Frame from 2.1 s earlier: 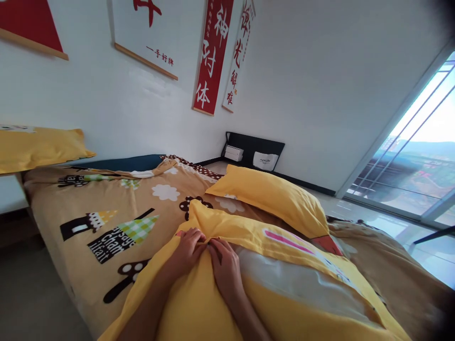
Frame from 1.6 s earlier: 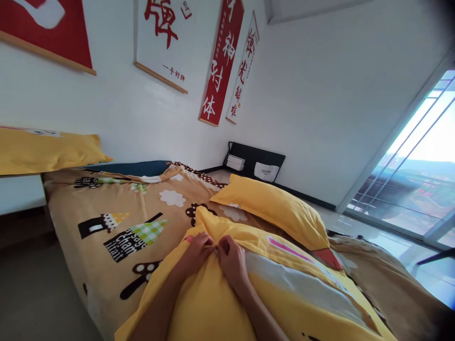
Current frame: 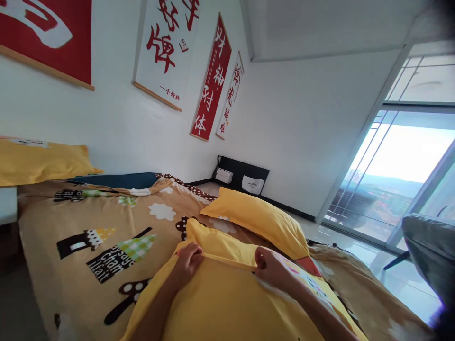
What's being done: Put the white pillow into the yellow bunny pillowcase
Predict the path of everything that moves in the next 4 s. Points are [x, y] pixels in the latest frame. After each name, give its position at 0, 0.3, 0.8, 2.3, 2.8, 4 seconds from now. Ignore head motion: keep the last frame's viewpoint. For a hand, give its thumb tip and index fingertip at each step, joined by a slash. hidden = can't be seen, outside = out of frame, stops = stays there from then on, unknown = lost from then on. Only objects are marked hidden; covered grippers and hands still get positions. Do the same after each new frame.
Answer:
pillow in yellow bunny pillowcase: [238, 296] [241, 298] [246, 301] [284, 334] [283, 331] [281, 331]
left hand: [203, 255]/[200, 259] [204, 253]/[200, 258] [203, 252]/[199, 257] [336, 306]/[332, 308] [340, 309]/[332, 311] [302, 306]/[293, 278]
right hand: [262, 273]/[259, 264] [284, 280]/[281, 270] [318, 296]/[316, 284] [365, 336]/[358, 324] outside/[357, 329] [352, 310]/[340, 300]

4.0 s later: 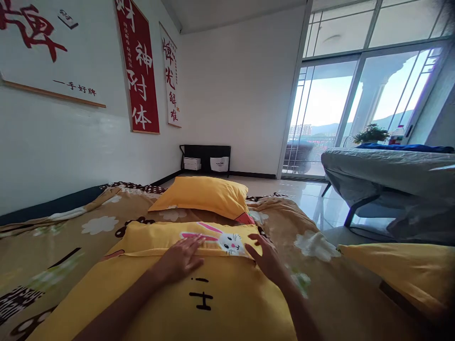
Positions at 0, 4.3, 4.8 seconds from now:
pillow in yellow bunny pillowcase: [186, 289] [187, 274] [203, 284]
left hand: [203, 261]/[206, 240] [104, 227]/[104, 230] [130, 247]/[135, 248]

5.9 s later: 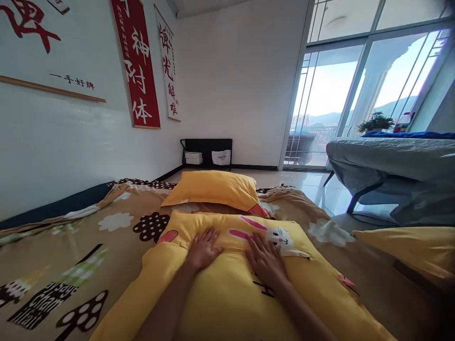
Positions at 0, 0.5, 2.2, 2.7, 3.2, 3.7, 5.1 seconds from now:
pillow in yellow bunny pillowcase: [229, 280] [229, 280] [229, 280] [229, 280] [229, 280] [236, 267] [233, 241]
left hand: [222, 248]/[218, 232] [188, 248]/[185, 236] [197, 262]/[203, 241] [191, 270]/[192, 251] [160, 293]/[158, 270] [196, 228]/[200, 217] unknown
right hand: [249, 252]/[248, 237] [289, 268]/[290, 250] [257, 265]/[261, 241] [291, 303]/[290, 275] [287, 249]/[289, 229] [223, 235]/[224, 226] [332, 168]/[328, 174]

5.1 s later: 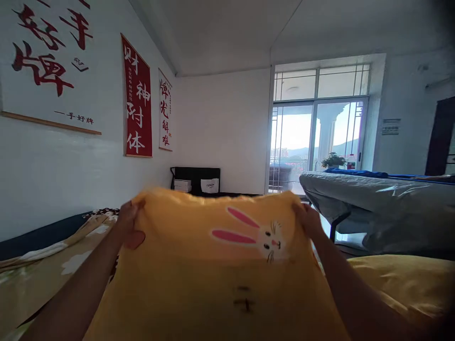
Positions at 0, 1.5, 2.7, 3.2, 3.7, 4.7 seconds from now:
pillow in yellow bunny pillowcase: [213, 279] outside stops

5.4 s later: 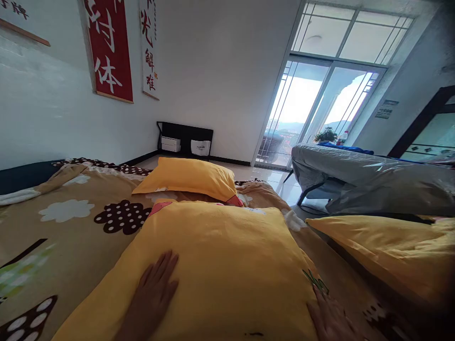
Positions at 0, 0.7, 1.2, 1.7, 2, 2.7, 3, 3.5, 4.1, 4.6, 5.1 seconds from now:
right hand: [322, 319]/[312, 303] [321, 317]/[312, 302] [319, 317]/[310, 301] [316, 317]/[306, 295] [315, 316]/[307, 285] [316, 318]/[309, 292] [317, 319]/[306, 289] [314, 316]/[309, 289] [313, 316]/[310, 289] [314, 316]/[310, 290] [284, 294]/[284, 261]

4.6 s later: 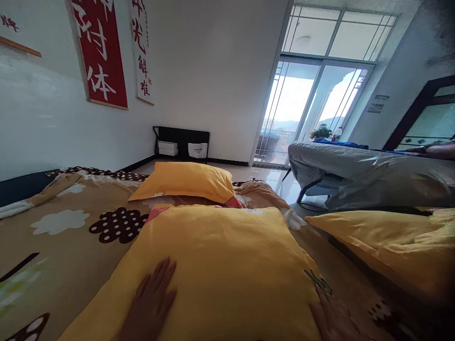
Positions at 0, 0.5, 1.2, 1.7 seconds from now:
right hand: [318, 319]/[312, 291] [286, 297]/[284, 262] [204, 291]/[202, 266] [274, 298]/[265, 268]

